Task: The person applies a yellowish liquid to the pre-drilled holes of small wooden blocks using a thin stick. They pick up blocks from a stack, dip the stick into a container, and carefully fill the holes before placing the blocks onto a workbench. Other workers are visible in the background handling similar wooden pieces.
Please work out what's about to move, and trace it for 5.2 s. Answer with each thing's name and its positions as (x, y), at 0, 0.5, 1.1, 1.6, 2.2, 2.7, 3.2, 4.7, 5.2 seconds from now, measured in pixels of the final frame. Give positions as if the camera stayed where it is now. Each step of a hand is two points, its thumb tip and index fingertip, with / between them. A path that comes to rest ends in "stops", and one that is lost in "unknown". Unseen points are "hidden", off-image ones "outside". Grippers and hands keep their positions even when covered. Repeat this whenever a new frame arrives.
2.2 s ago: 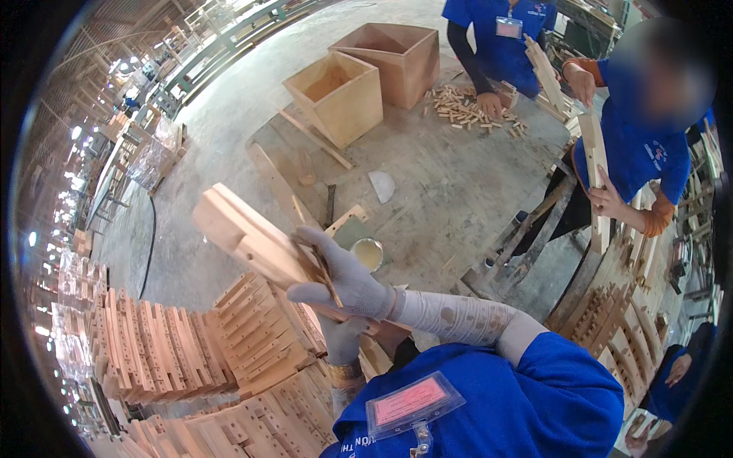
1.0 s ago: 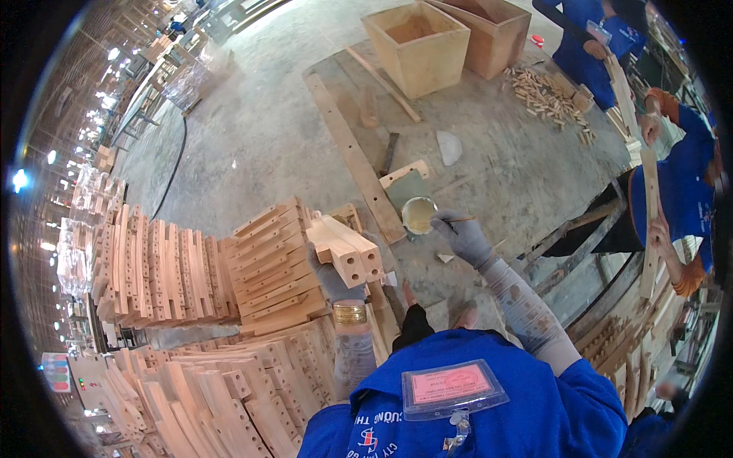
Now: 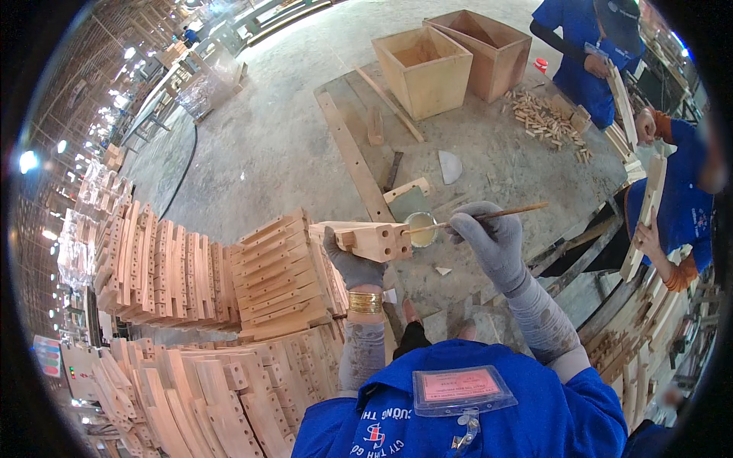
thin wooden glue stick: (475, 219) (479, 223) (482, 219) (478, 213) (456, 221) (429, 230) (454, 227) (469, 215) (437, 233)
bundle of drilled wooden rails: (361, 240) (366, 238) (372, 235) (373, 223) (340, 227) (348, 234) (348, 233) (344, 230) (333, 238)
left hand: (326, 230)/(347, 219) (330, 228)/(351, 218) (334, 225)/(355, 212) (335, 208)/(359, 202) (306, 216)/(322, 213) (308, 226)/(330, 215) (307, 226)/(330, 214) (298, 228)/(316, 211) (294, 234)/(314, 220)
right hand: (458, 219)/(452, 217) (458, 221)/(454, 220) (454, 223)/(451, 219) (448, 220)/(447, 214) (455, 224)/(454, 219) (423, 232)/(429, 231) (454, 223)/(447, 226) (457, 213)/(451, 213) (430, 238)/(433, 237)

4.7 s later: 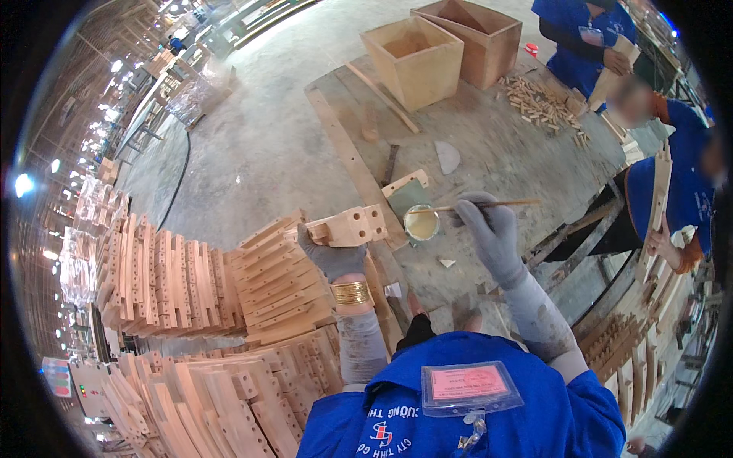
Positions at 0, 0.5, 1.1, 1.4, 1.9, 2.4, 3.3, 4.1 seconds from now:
thin wooden glue stick: (474, 206) (440, 226) (473, 210) (465, 222) (461, 236) (471, 239) (606, 250) (639, 320)
bundle of drilled wooden rails: (346, 228) (335, 238) (342, 234) (347, 230) (347, 233) (345, 233) (422, 159) (503, 171)
left hand: (299, 229)/(315, 209) (295, 235)/(315, 219) (301, 231)/(320, 218) (308, 225)/(327, 215) (309, 228)/(330, 216) (302, 229)/(319, 214) (440, 145)/(448, 142) (521, 176)/(505, 171)
right hand: (462, 205)/(456, 205) (434, 231)/(437, 229) (473, 207)/(461, 207) (461, 223)/(449, 219) (438, 243)/(433, 232) (440, 244)/(436, 235) (595, 249)/(597, 228) (638, 309)/(647, 303)

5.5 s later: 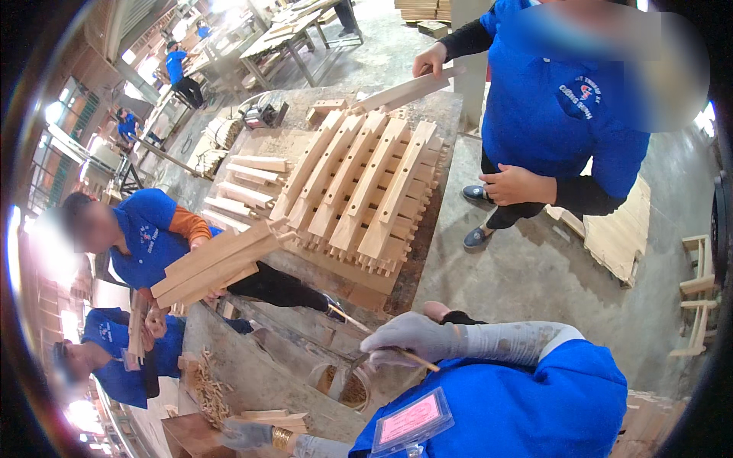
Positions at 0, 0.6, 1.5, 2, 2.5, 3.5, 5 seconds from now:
thin wooden glue stick: (384, 338) (482, 250) (476, 213) (485, 212) (477, 227) (464, 238) (408, 272)
plain wooden slat: (403, 92) (399, 104) (386, 178) (397, 163) (388, 184) stops
left hand: (237, 390)/(222, 399) (395, 136)/(374, 102) (379, 239)/(356, 207) (394, 205)/(382, 170) (299, 283)/(287, 278) (320, 288)/(305, 281) (346, 326)/(329, 321)
right hand: (380, 360)/(366, 349) (479, 275)/(471, 260) (474, 234)/(466, 221) (481, 237)/(474, 222) (475, 253)/(466, 237) (465, 262)/(455, 250) (434, 298)/(421, 292)

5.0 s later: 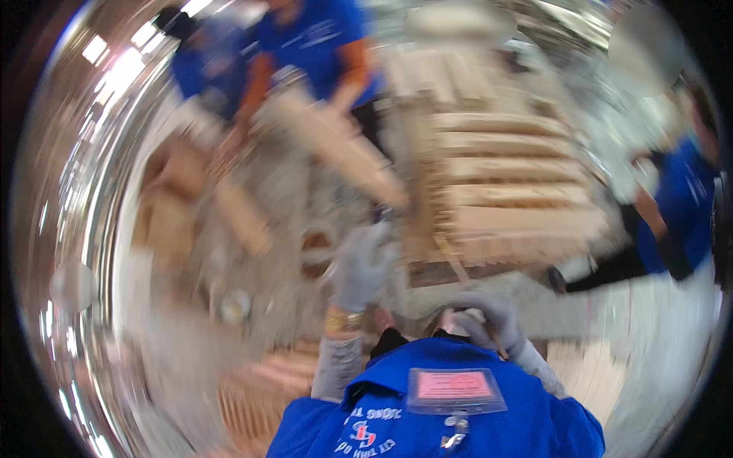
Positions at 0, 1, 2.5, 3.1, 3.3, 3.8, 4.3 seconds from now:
thin wooden glue stick: (467, 284) (265, 268) hidden (217, 377) (196, 384) (116, 366) hidden
curved wooden rail with two end holes: hidden (242, 375) (201, 409) (186, 438) (186, 443) (145, 392) (141, 312)
curved wooden rail with two end holes: hidden hidden (211, 399) (212, 409) (190, 407) (135, 357) (141, 296)
left hand: (388, 247)/(383, 229) (257, 366)/(251, 376) (200, 392)/(194, 388) (183, 435)/(174, 436) (179, 434)/(170, 442) (148, 377)/(129, 379) (113, 288)/(98, 289)
right hand: (452, 319)/(454, 304) (279, 286)/(274, 284) (225, 376)/(218, 371) (228, 380)/(220, 380) (207, 391)/(199, 388) (120, 363)/(118, 349) (86, 283)/(84, 267)

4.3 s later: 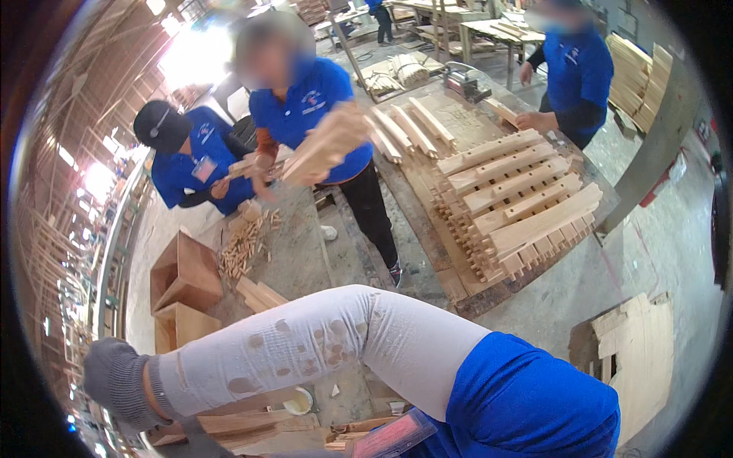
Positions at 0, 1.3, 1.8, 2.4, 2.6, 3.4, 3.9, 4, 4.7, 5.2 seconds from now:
thin wooden glue stick: hidden hidden (258, 348) (319, 337) (301, 377) (302, 392) (265, 391) (258, 407) (264, 436) (246, 428)
curved wooden rail with two end holes: (212, 429) (262, 374) (284, 385) outside outside outside (327, 451) (327, 445) stops
curved wooden rail with two end holes: (206, 412) (247, 365) (302, 367) outside outside outside outside outside outside outside
left hand: (174, 409)/(151, 412) (265, 377)/(241, 382) (269, 378)/(252, 374) outside outside (334, 447)/outside (335, 441)/(311, 452) (337, 437)/(309, 449) stops
right hand: (129, 406)/(122, 387) (271, 389)/(243, 356) (273, 378)/(243, 353) (313, 350)/(311, 348) (299, 386)/(300, 384) (299, 401)/(303, 399) (260, 388)/(263, 391) (251, 407)/(255, 409) (276, 456)/(272, 450) (253, 446)/(255, 439)

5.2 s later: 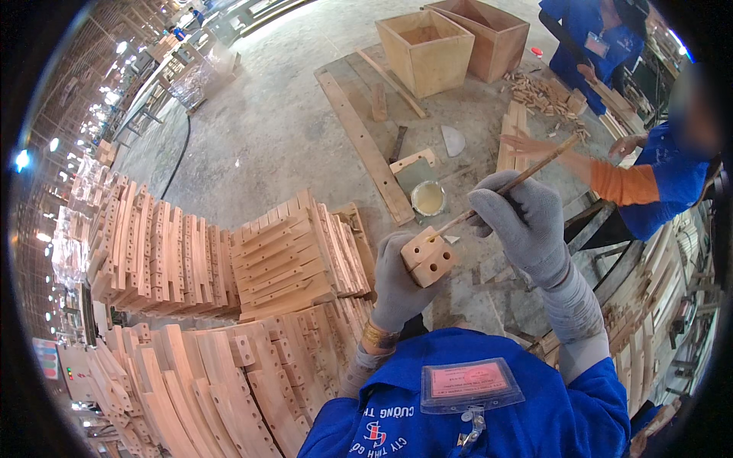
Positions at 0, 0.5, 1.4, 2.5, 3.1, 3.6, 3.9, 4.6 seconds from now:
thin wooden glue stick: (504, 189) (494, 191) (443, 193) (483, 202) (515, 194) (477, 188) (575, 218) (626, 246)
curved wooden rail with two end holes: (433, 266) (437, 268) (406, 259) (409, 248) (417, 251) (393, 253) (464, 233) (514, 270)
curved wooden rail with two end holes: (423, 247) (426, 250) (393, 244) (396, 232) (404, 234) (411, 242) (481, 231) (526, 270)
left hand: (441, 271)/(418, 236) (449, 273)/(423, 237) (414, 264)/(383, 236) (421, 253)/(390, 226) (429, 257)/(400, 226) (428, 259)/(417, 238) (481, 260)/(476, 213) (526, 285)/(531, 237)
right hand: (473, 199)/(473, 196) (462, 214)/(465, 205) (430, 193)/(440, 193) (456, 214)/(454, 209) (488, 199)/(484, 198) (469, 223)/(482, 221) (569, 232)/(562, 234) (618, 263)/(608, 267)

